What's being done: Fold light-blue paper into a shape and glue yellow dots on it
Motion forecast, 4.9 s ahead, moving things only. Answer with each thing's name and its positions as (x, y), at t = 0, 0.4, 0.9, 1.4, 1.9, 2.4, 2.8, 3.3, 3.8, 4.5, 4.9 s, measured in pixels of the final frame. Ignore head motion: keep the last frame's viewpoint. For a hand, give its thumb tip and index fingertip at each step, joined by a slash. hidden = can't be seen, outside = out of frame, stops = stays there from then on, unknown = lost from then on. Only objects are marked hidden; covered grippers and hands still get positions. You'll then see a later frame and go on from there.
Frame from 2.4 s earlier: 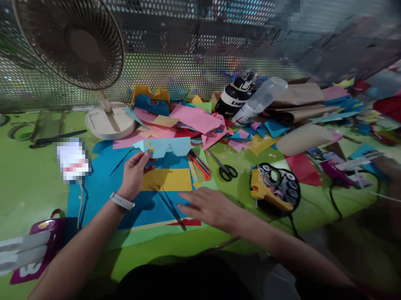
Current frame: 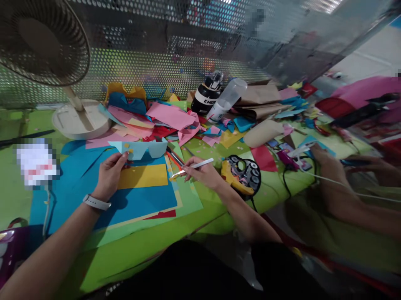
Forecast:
metal tweezers: (193, 167) (196, 162) (192, 163) (192, 164) (192, 164) (192, 164) (193, 164) (189, 149) (160, 148) (161, 151) (162, 152)
right hand: (181, 169)/(185, 169) (186, 162)/(188, 162) (181, 164)/(183, 165) (181, 164)/(183, 165) (182, 163)/(184, 162) (181, 164)/(184, 162) (181, 164)/(184, 164) (173, 148)/(177, 145) (148, 146)/(155, 145) (149, 148)/(157, 146) (151, 149)/(157, 147)

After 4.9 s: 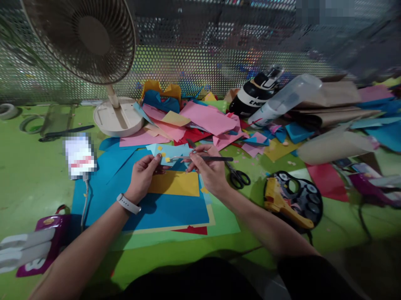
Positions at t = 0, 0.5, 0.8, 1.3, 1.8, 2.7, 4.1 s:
folded light-blue paper: (172, 153) (171, 153) (172, 153) (172, 153) (172, 153) (176, 156) (150, 150)
metal tweezers: (202, 158) (202, 159) (203, 159) (203, 161) (202, 162) (208, 156) (184, 221)
left hand: (163, 157)/(160, 162) (163, 156)/(160, 162) (163, 157)/(161, 161) (164, 157)/(160, 162) (168, 162)/(162, 163) (170, 163)/(162, 155) (164, 159)/(156, 157)
right hand: (191, 154)/(196, 152) (191, 154)/(196, 153) (190, 155)/(197, 154) (190, 156)/(196, 155) (189, 157)/(195, 156) (190, 154)/(190, 149) (191, 217)/(176, 211)

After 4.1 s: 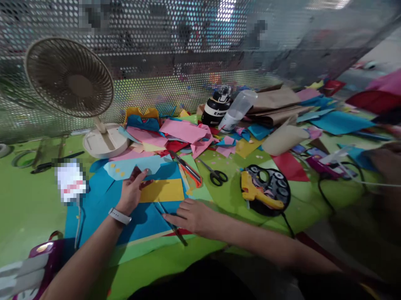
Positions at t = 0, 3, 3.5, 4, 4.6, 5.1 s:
yellow hot glue gun: (257, 194) (177, 174) (176, 175) (175, 176) (255, 186) (254, 190)
right hand: (181, 222)/(167, 218) (167, 181)/(171, 182) unknown

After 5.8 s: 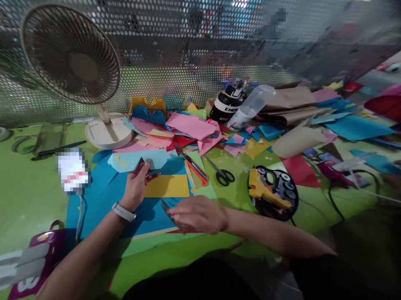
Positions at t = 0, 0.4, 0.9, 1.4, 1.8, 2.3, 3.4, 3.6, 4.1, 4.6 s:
folded light-blue paper: (141, 158) (149, 161) (149, 161) (151, 162) (146, 161) (147, 160) stops
metal tweezers: (173, 217) (171, 175) (177, 187) (179, 183) (212, 168) (220, 167) (221, 171) (217, 174) (216, 175) (215, 179)
left hand: (151, 162)/(149, 162) (156, 165)/(155, 170) (156, 164)/(153, 166) (157, 165)/(155, 166) (151, 164)/(150, 162) (155, 165)/(152, 161) stops
right hand: (180, 225)/(171, 225) (174, 178)/(174, 174) (178, 188)/(169, 184) (179, 184)/(171, 185) (218, 163)/(206, 167) (213, 163)/(213, 165) (213, 170)/(210, 168) (211, 173)/(208, 170) (211, 174)/(206, 171) (210, 177)/(203, 173)

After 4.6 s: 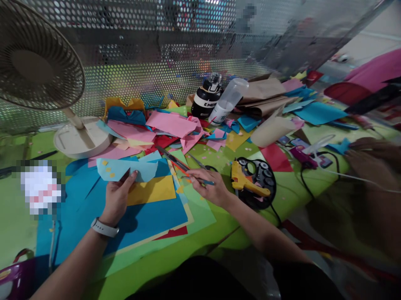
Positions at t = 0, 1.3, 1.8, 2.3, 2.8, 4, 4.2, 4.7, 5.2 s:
metal tweezers: (198, 179) (199, 179) (199, 169) (197, 171) (197, 169) (198, 171) (197, 171) (195, 173) (200, 171)
right hand: (192, 178)/(186, 175) (192, 177)/(187, 173) (192, 167)/(190, 162) (193, 170)/(187, 168) (192, 169)/(188, 165) (192, 171)/(187, 166) (191, 171)/(185, 166) (191, 172)/(184, 167) (194, 170)/(189, 164)

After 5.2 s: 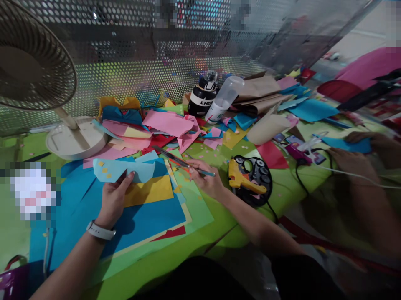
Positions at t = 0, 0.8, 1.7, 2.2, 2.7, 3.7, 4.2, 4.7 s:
folded light-blue paper: (126, 168) (127, 171) (129, 171) (130, 171) (130, 172) (134, 175) stops
metal tweezers: (197, 170) (165, 164) (168, 165) (167, 166) (176, 167) (160, 161) stops
yellow paper dot: hidden (134, 173) (136, 171) (136, 172) (140, 172) (144, 175) stops
left hand: (134, 175)/(130, 169) (135, 178)/(134, 173) (136, 179)/(135, 172) (135, 179)/(136, 172) (136, 179)/(137, 172) (144, 183)/(143, 172) stops
right hand: (190, 169)/(185, 164) (162, 162)/(161, 156) (160, 164)/(157, 158) (160, 165)/(157, 159) (162, 164)/(154, 159) (148, 177)/(149, 167) (150, 176)/(147, 167) (150, 173)/(149, 163)

